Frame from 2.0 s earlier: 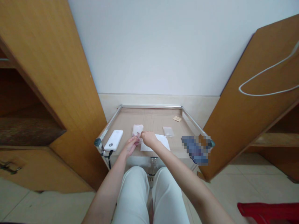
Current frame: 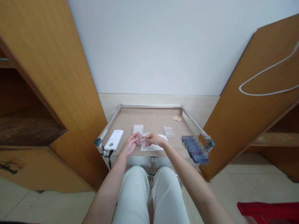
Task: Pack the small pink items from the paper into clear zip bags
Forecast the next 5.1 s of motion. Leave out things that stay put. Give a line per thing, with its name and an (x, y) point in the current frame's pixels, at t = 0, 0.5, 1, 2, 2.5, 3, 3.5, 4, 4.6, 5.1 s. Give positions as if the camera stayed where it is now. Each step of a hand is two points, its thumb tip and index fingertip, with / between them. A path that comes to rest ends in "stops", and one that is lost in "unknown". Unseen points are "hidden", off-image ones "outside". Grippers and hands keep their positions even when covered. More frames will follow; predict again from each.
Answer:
left hand: (138, 138)/(137, 134) (139, 138)/(138, 134) (143, 142)/(145, 138) (141, 141)/(141, 135) (139, 140)/(138, 133) (138, 138)/(137, 133) (139, 138)/(137, 133) (144, 139)/(142, 134) (149, 138)/(146, 133) (150, 138)/(146, 132)
right hand: (145, 142)/(141, 141) (142, 136)/(141, 138) (141, 138)/(141, 140) (142, 142)/(143, 142) (141, 140)/(142, 142) (152, 130)/(150, 130) (154, 130)/(149, 130) stops

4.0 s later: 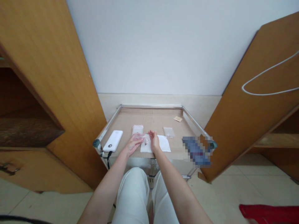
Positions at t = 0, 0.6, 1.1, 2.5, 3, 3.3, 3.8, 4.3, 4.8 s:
small clear zip bag: (139, 139) (145, 137) (145, 137) (143, 138) (144, 138) (144, 138) (144, 139) (144, 138) (147, 137)
left hand: (143, 140)/(141, 135) (148, 139)/(145, 134) (149, 139)/(145, 133) (146, 138)/(144, 135) (146, 138)/(144, 135) (145, 138)/(143, 135) (145, 138)/(143, 135) (145, 138)/(142, 133) (149, 140)/(145, 130)
right hand: (155, 131)/(149, 130) (155, 131)/(149, 131) (155, 131)/(150, 131) (144, 131)/(142, 132) (152, 131)/(152, 131) (152, 137)/(151, 137) (154, 138)/(150, 136) (153, 135)/(149, 132) (154, 133)/(151, 131)

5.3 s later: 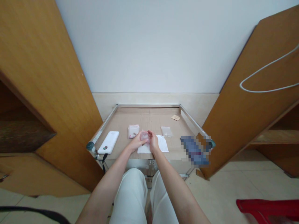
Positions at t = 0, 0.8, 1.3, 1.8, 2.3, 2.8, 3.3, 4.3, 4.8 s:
small clear zip bag: (145, 136) (144, 135) (136, 137) (135, 138) (135, 138) (136, 139) (137, 140) (143, 146) (144, 146)
left hand: (148, 140)/(147, 132) (147, 134)/(145, 131) (138, 140)/(139, 135) (136, 141)/(137, 135) (136, 140)/(137, 134) (136, 138)/(136, 131) (137, 138)/(138, 134) (141, 140)/(142, 140) (141, 140)/(141, 141)
right hand: (151, 133)/(148, 131) (152, 133)/(149, 131) (150, 133)/(146, 131) (148, 132)/(145, 129) (150, 131)/(149, 127) (147, 134)/(148, 136) (141, 139)/(143, 140) (144, 138)/(144, 139) (148, 139)/(149, 142)

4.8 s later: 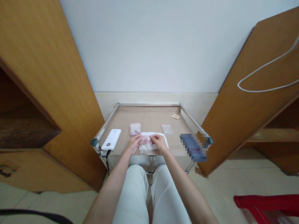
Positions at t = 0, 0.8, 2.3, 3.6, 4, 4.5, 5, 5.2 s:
small clear zip bag: (146, 142) (147, 144) (147, 147) (147, 149) (147, 144) (148, 140) (147, 138) (148, 137)
left hand: (143, 137)/(143, 138) (144, 138)/(143, 139) (147, 140)/(146, 141) (148, 141)/(147, 142) (145, 138)/(145, 139) (148, 141)/(146, 141) (146, 138)/(144, 136) (146, 138)/(143, 135)

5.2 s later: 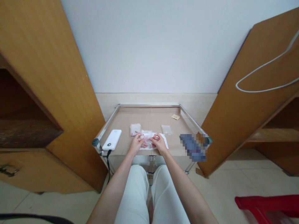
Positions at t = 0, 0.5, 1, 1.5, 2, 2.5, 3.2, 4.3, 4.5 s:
small clear zip bag: (148, 138) (156, 127) (165, 129) stops
small clear zip bag: (135, 129) (135, 129) (135, 129) (135, 129) (135, 129) (135, 129) (137, 129) (137, 128) (139, 135)
left hand: (146, 138)/(143, 135) (144, 135)/(143, 134) (145, 137)/(144, 136) (145, 137)/(144, 138) (144, 138)/(144, 140) (139, 135)/(139, 128) (139, 134)/(139, 132) (129, 128)/(132, 128) (134, 133)/(135, 132)
right hand: (150, 138)/(154, 138) (160, 130)/(158, 128) (169, 127)/(166, 127) (170, 125)/(168, 123) (159, 132)/(158, 132) (160, 134)/(158, 133) stops

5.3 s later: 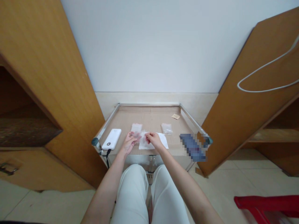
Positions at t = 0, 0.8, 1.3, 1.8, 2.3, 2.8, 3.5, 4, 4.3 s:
left hand: (137, 139)/(134, 132) (137, 137)/(138, 137) (138, 138)/(138, 138) (139, 138)/(137, 140) (137, 137)/(136, 140) (137, 137)/(136, 138) (134, 136)/(134, 130) (133, 136)/(133, 132) (138, 140)/(140, 135)
right hand: (146, 134)/(146, 138) (139, 136)/(137, 137) (137, 138)/(139, 137) (136, 137)/(139, 137) (142, 134)/(142, 132) (142, 136)/(141, 137) (141, 136)/(140, 136) (138, 134)/(138, 135) (137, 136)/(140, 138)

